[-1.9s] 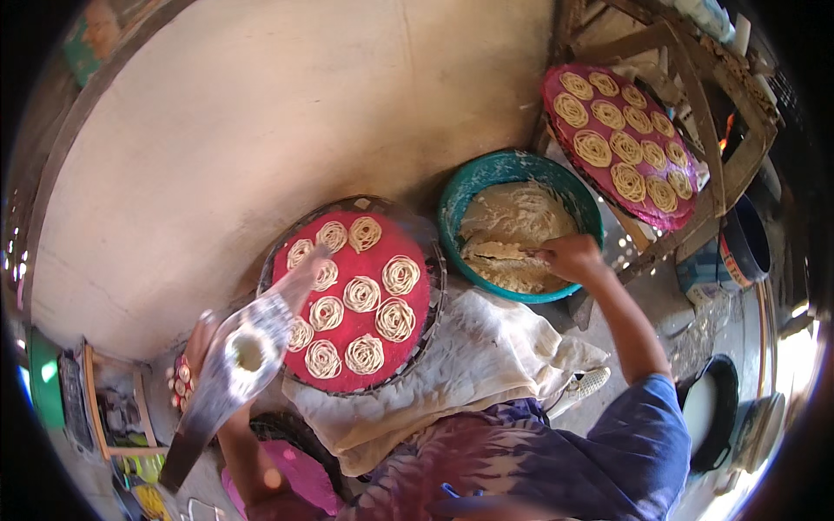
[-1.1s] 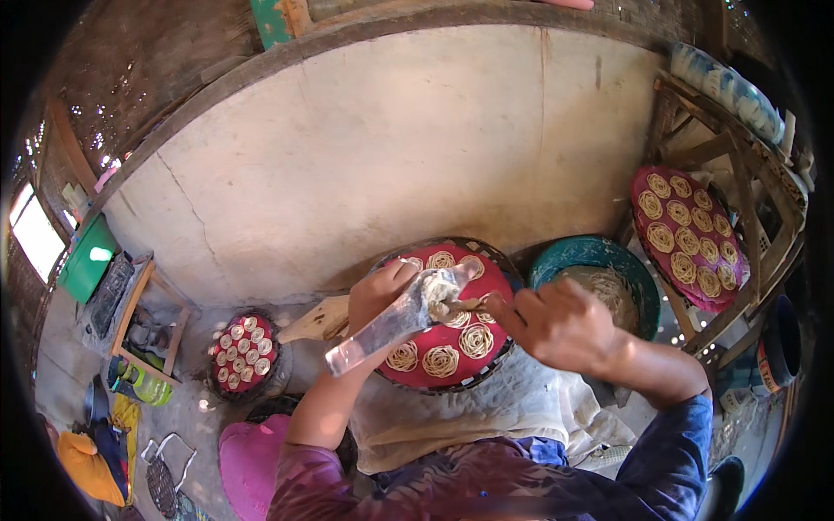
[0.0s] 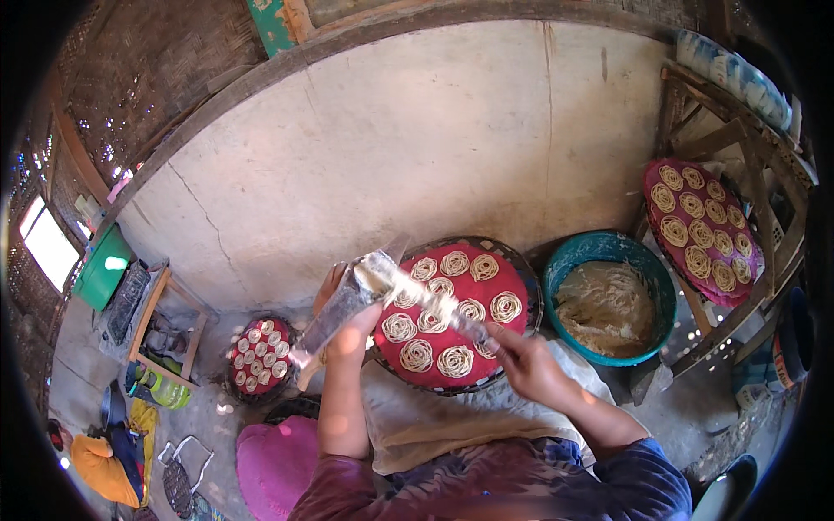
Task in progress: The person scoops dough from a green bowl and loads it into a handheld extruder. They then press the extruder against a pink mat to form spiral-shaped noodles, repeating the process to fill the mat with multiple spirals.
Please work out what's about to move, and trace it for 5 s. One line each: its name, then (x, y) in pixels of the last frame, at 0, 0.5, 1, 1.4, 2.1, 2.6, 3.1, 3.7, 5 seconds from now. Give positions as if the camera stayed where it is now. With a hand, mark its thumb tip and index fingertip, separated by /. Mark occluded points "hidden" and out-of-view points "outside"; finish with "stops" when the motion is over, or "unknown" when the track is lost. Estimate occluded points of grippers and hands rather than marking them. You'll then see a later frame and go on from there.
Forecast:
brass extruder barrel with dark wooden handles: (365, 283) (350, 290) (388, 324) (432, 387) (499, 420) (594, 330) (619, 318) (595, 244) (657, 289)
light wooden extruder plunger: (313, 361) (297, 365) (474, 401) (519, 356) (558, 377) (644, 294) (669, 284) (642, 254) (705, 299)
dough-covered spatula: (446, 310) (539, 305) (611, 331) stops
woven tray with red mat full of spirals: (451, 315) (451, 315) (451, 315) (451, 315) (451, 315) (456, 314) (431, 315) (265, 516) outside
dark woven bamboo tray: hidden hidden (312, 428) (312, 428) (312, 428) (312, 428) (312, 428) (312, 428) (333, 394)
left hand: (382, 281)/(372, 269) (363, 292)/(346, 271) (393, 326)/(396, 317) (463, 390)/(455, 361) (458, 421)/(487, 423) (411, 381)/(440, 367) (353, 375)/(375, 357) outside (321, 399)/(309, 386)
right hand: (489, 344)/(478, 325) (581, 343)/(574, 331) (506, 366)/(450, 405) (508, 402)/(525, 309) (568, 400)/(513, 413) (597, 390)/(541, 386) (620, 363)/(561, 350) (622, 306)/(556, 289) (670, 366)/(618, 318)

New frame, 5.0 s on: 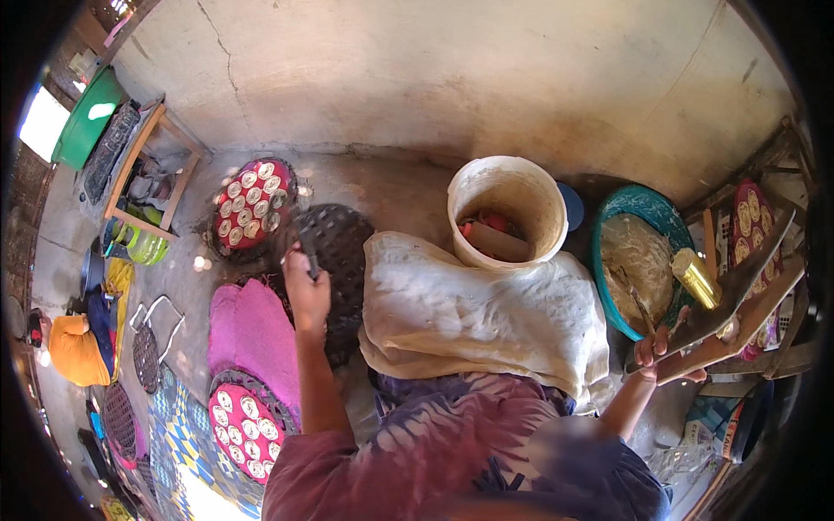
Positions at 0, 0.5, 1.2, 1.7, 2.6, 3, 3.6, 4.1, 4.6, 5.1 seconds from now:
brass extruder barrel with dark wooden handles: (710, 297) (713, 299) (713, 291) (710, 315) (548, 289) (563, 266) (547, 330) (582, 335) (520, 256) (463, 199)
light wooden extruder plunger: (740, 339) (746, 335) (749, 330) (741, 357) (603, 310) (585, 300) (604, 351) (632, 344) (599, 212) (479, 164)
dark woven bamboo tray: (332, 267) (503, 217) stops
round pink cloth mat: (254, 332) (254, 332) (266, 340) (452, 162) (541, 207) (521, 205) (495, 202) (498, 206) stops
left hand: (318, 272)/(307, 254) (490, 289)/(500, 275) (320, 333)/(312, 317) (496, 200)/(506, 187) (545, 289)/(553, 261) (575, 283)/(582, 253) (543, 288)/(543, 244) (575, 278)/(563, 235) (431, 37)/(547, 63) (352, 114)/(382, 104)
right hand: (687, 375)/(666, 300) (700, 390)/(686, 304) (694, 375)/(672, 293) (697, 402)/(686, 314) (581, 353)/(564, 304) (566, 347)/(555, 310) (570, 359)/(533, 328) (598, 357)/(543, 334) (648, 262)/(547, 296) (518, 184)/(511, 206)

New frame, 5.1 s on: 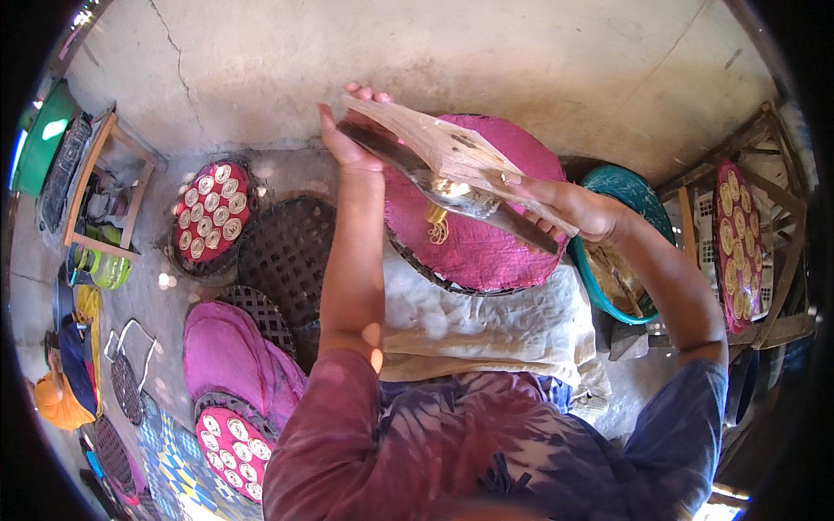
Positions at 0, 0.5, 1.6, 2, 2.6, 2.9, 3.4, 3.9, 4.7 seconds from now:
brass extruder barrel with dark wooden handles: (446, 194) (444, 205) (447, 217) (502, 230) (503, 243) (521, 249) (508, 234) (510, 219) (542, 233)
light wooden extruder plunger: (463, 154) (460, 157) (458, 170) (521, 191) (521, 202) (544, 213) (511, 194) (544, 189) (571, 204)
left hand: (314, 104)/(349, 91) (306, 94)/(338, 85) (297, 91)/(310, 95) (385, 125)/(422, 118) (360, 116)/(396, 113) (402, 118)/(427, 127) (360, 123)/(374, 132) (359, 88)/(421, 95) (425, 100)/(465, 105)
right hand: (514, 178)/(498, 198) (523, 186)/(518, 239) (505, 199)/(471, 207) (568, 202)/(548, 250) (577, 220)/(569, 282) (612, 208)/(568, 254) (532, 237)/(504, 242) (602, 203)/(555, 241) (618, 218)/(608, 279)

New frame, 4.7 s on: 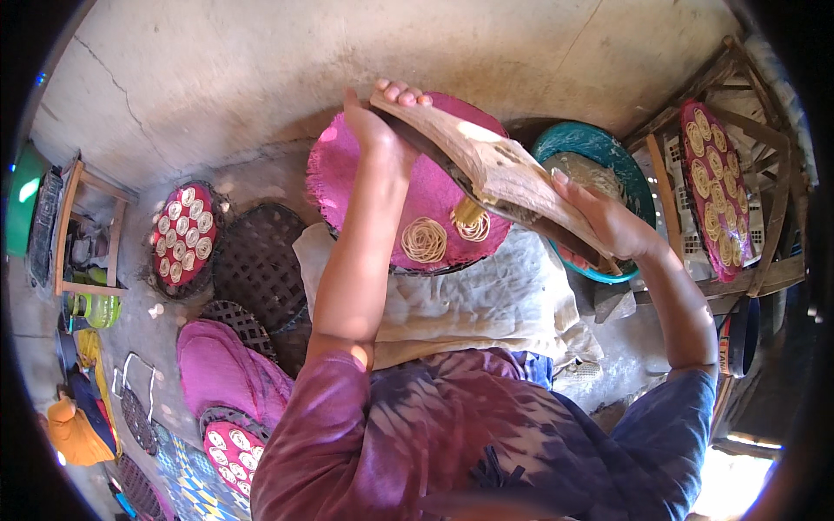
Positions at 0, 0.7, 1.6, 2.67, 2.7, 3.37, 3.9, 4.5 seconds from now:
brass extruder barrel with dark wooden handles: (477, 202) (500, 211) (501, 171) (516, 179) (514, 174) (358, 295) (398, 234) (424, 196)
light wooden extruder plunger: (504, 167) (504, 172) (520, 141) (525, 143) (523, 139) (378, 333) (400, 311) (432, 161)
dark woven bamboo tray: (412, 188) (412, 188) (412, 188) (412, 188) (412, 188) (412, 193) (409, 164) (409, 164)
round pink cloth mat: (410, 181) (410, 181) (410, 181) (410, 181) (410, 181) (412, 187) (408, 162) (408, 162)
left hand: (344, 91)/(379, 88) (379, 110)/(378, 121) (388, 69)/(420, 74) (408, 83)/(410, 96) (404, 83)/(407, 96) (150, 210)/(231, 309) (156, 173)/(220, 231) (292, 111)/(324, 126)
right hand: (559, 173)/(562, 241) (536, 187)/(494, 216) (571, 142)/(553, 155) (553, 162)/(512, 187) (546, 166)/(510, 189) (510, 166)/(504, 157) (472, 313)/(430, 297) (475, 157)/(514, 217)

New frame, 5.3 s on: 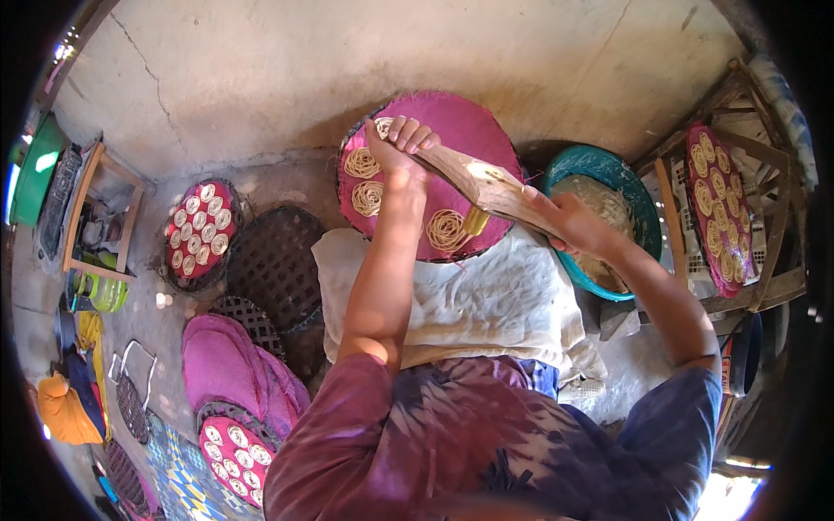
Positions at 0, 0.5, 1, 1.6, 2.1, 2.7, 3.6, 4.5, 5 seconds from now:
brass extruder barrel with dark wooden handles: (477, 218) (472, 224) (454, 212) (488, 263) (530, 331) (436, 225) (383, 256) (574, 161) (626, 197)
light wooden extruder plunger: (485, 184) (485, 193) (465, 173) (470, 198) (475, 340) (625, 241) (433, 320) (521, 90) (576, 122)
dough-covered spatula: (609, 263) (609, 263) (609, 263) (609, 263) (609, 263) (607, 256) (605, 248) (632, 270) (680, 231)
left hand: (364, 116)/(388, 140) (356, 127)/(368, 152) (307, 114)/(325, 142) (420, 245)/(462, 178) (515, 349)/(521, 327) (480, 245)/(483, 206) (400, 277)/(383, 250) (574, 150)/(576, 138) (627, 200)/(628, 180)
right hand: (530, 193)/(544, 239) (526, 194)/(469, 223) (484, 250)/(467, 222) (563, 237)/(544, 172) (524, 327)/(498, 254) (715, 205)/(708, 195) (601, 259)/(603, 250) (645, 297)/(639, 290) (666, 268)/(672, 236)

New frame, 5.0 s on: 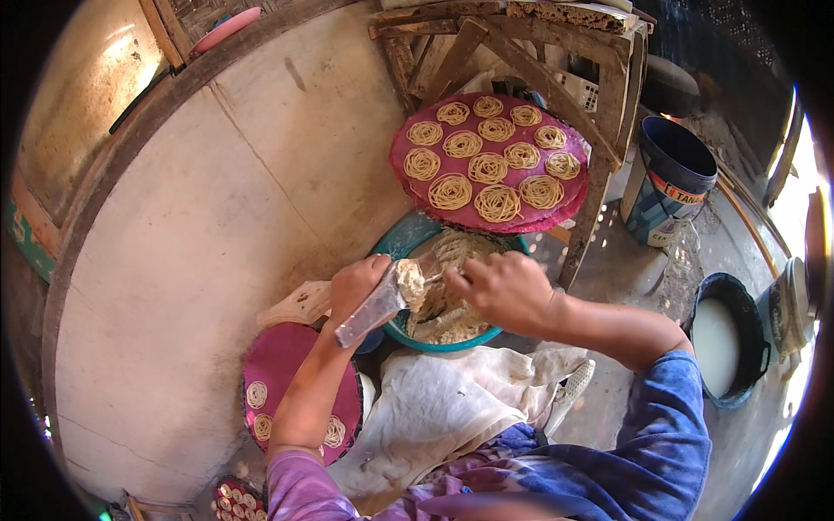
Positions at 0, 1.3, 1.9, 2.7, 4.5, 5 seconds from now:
brass extruder barrel with dark wooden handles: (397, 287) hidden (304, 277) (297, 424) (409, 450) (350, 505)
light wooden extruder plunger: (302, 303) hidden (252, 331) (349, 348) (443, 417) outside
dough-covered spatula: (437, 276) (405, 308) (414, 288) (489, 320) stops
left hand: (402, 286)/(384, 276) (392, 262)/(392, 233) (313, 283)/(296, 270) (310, 423)/(291, 408) (336, 475)/(330, 473) (266, 511)/outside
right hand: (481, 293)/(454, 268) (415, 328)/(407, 316) (452, 318)/(449, 304) (370, 353)/(355, 364) (463, 440)/(422, 447) (445, 518)/(394, 479)

